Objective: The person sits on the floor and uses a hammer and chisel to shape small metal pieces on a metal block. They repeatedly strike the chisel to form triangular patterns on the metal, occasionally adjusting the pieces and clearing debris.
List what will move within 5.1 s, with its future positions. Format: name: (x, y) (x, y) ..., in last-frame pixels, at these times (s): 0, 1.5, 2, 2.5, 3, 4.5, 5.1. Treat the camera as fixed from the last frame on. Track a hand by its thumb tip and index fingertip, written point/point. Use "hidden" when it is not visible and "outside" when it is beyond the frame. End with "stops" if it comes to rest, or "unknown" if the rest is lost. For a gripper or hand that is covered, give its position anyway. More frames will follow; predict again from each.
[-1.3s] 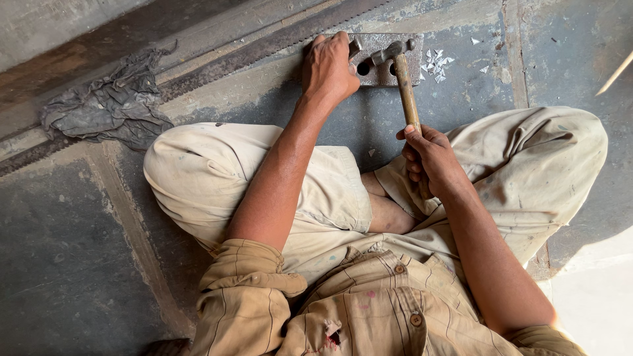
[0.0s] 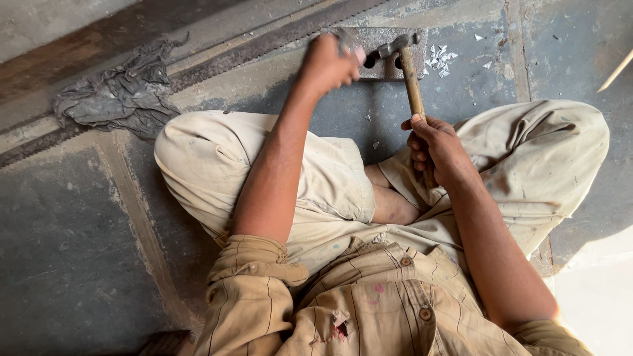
wooden-handled ball-peen hammer: (415, 101) (426, 89) (514, 60) (430, 82) (474, 71) (420, 77) (454, 55)
short steel chisel: (344, 44) (351, 27) (363, 33) (345, 25) (351, 32) (347, 32) (358, 32)
left hand: (352, 55)/(348, 61) (361, 44)/(354, 20) (356, 47)/(359, 23) (363, 36)/(352, 24) (354, 44)/(354, 28) (359, 42)/(354, 27) (354, 46)/(356, 24)
right hand: (415, 115)/(407, 128) (419, 117)/(413, 127) (469, 127)/(466, 117) (425, 128)/(439, 146) (459, 143)/(457, 151) (421, 130)/(437, 141) (437, 124)/(442, 130)

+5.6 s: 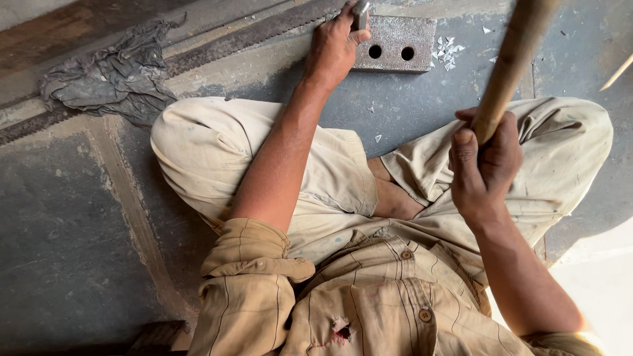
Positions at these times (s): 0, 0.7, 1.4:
wooden-handled ball-peen hammer: (516, 49) (414, 50) (458, 58)
right hand: (461, 124)/(459, 117) (420, 108)/(441, 117) (446, 121)/(460, 137)

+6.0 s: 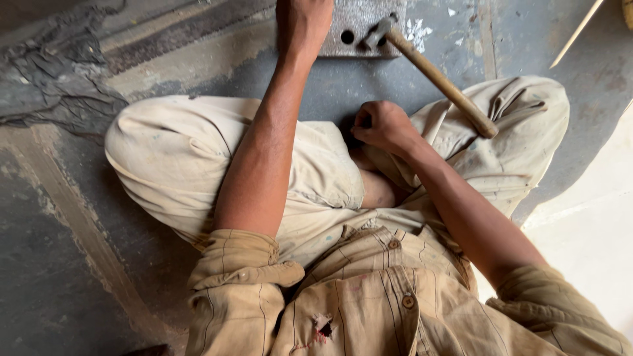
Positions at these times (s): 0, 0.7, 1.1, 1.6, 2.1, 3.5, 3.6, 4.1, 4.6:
wooden-handled ball-peen hammer: (435, 77) (421, 66) (403, 58) (365, 65) (376, 58) (387, 56) (394, 49) (436, 45) hidden
small patterned silver metal plate: hidden (311, 11) (311, 18) (310, 17) (320, 17) (327, 6) stops
left hand: outside (306, 12)/outside (303, 2)/outside (306, 4)/(284, 8) (315, 8)/outside outside outside outside (334, 6)/outside
right hand: (360, 130)/(363, 124) (440, 70)/(440, 57) (402, 103)/(413, 77) (376, 101)/(384, 62) (378, 94)/(389, 59) (385, 85)/(394, 57) (391, 83)/(402, 54) (417, 95)/(424, 73) (496, 97)/(493, 94)

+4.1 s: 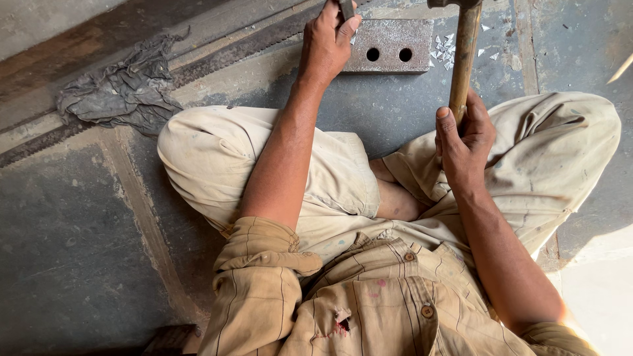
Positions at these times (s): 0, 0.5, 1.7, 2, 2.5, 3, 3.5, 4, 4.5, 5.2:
wooden-handled ball-peen hammer: (463, 61) hidden (483, 70) (542, 36) (424, 66) (478, 87) (467, 92) (456, 96) (491, 63) (450, 70)
short steel chisel: (347, 10) (362, 18) (349, 16) (360, 20) (367, 22) (353, 24) (369, 20) (342, 18) (349, 18) (344, 15)
left hand: (360, 18)/(353, 8) (366, 27)/(357, 12) (364, 23)/(350, 10) (368, 29)/(357, 18) (371, 28)/(362, 18) (367, 21)/(350, 21) (371, 31)/(362, 16) (360, 17)/(347, 17) (363, 27)/(350, 28) (363, 21)/(350, 22)
right hand: (441, 110)/(452, 88) (517, 112)/(516, 109) (462, 135)/(464, 142) (503, 123)/(500, 129) (435, 119)/(451, 128) (459, 143)/(463, 157) (531, 143)/(523, 144) (445, 151)/(447, 162) (471, 144)/(468, 151) (444, 132)/(453, 148)

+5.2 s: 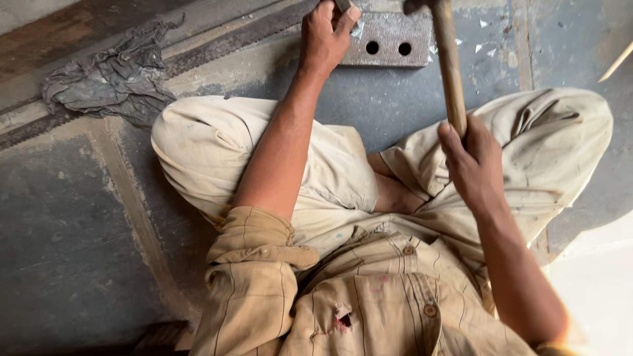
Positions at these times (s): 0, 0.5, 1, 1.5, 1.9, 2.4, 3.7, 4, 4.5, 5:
wooden-handled ball-peen hammer: (449, 64) (475, 68) (469, 77) (463, 86) (506, 60) (417, 57) (392, 173) stops
short steel chisel: (342, 6) (352, 14) (366, 15) (350, 11) (354, 13) (359, 16) hidden hidden (332, 3) (343, 2)
small patterned silver metal plate: (356, 28) (356, 28) (356, 28) (356, 28) hidden hidden (348, 23) (348, 22) (337, 16) (337, 16)
left hand: (362, 12)/(349, 14) (365, 17)/(353, 14) (371, 23)/(361, 15) (362, 14)/(348, 11) (365, 21)/(353, 19) (367, 22)/(357, 15) (344, 12)/(323, 8) (335, 6)/(321, 3) outside outside
right hand: (442, 126)/(450, 142) (459, 138)/(459, 150) (480, 121)/(468, 124) (446, 144)/(446, 155) (479, 134)/(475, 145) (424, 117)/(439, 130) (355, 70)/(362, 37) (362, 70)/(362, 65) (366, 78)/(366, 62) (402, 66)/(396, 59)

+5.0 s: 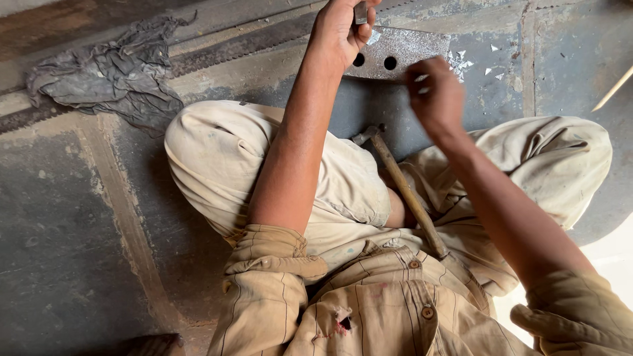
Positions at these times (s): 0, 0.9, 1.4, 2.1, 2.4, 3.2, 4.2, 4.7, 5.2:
short steel chisel: (361, 15) (446, 80) (451, 93) (492, 44) (488, 43) (468, 42) (464, 50) stops
left hand: outside (446, 67)/(450, 73) (448, 80)/(460, 73) (407, 16)/(416, 26) (408, 13)/(418, 24) (405, 12)/(416, 22) (399, 19)/(411, 28) (399, 13)/(411, 22) (403, 17)/(415, 24)
right hand: (414, 82)/(409, 75) (430, 101)/(435, 75) (435, 94)/(436, 73) (489, 42)/(492, 28) (491, 39)/(491, 27) (485, 38)/(486, 25) (479, 46)/(482, 42) (479, 36)/(487, 41) (484, 41)/(490, 47)

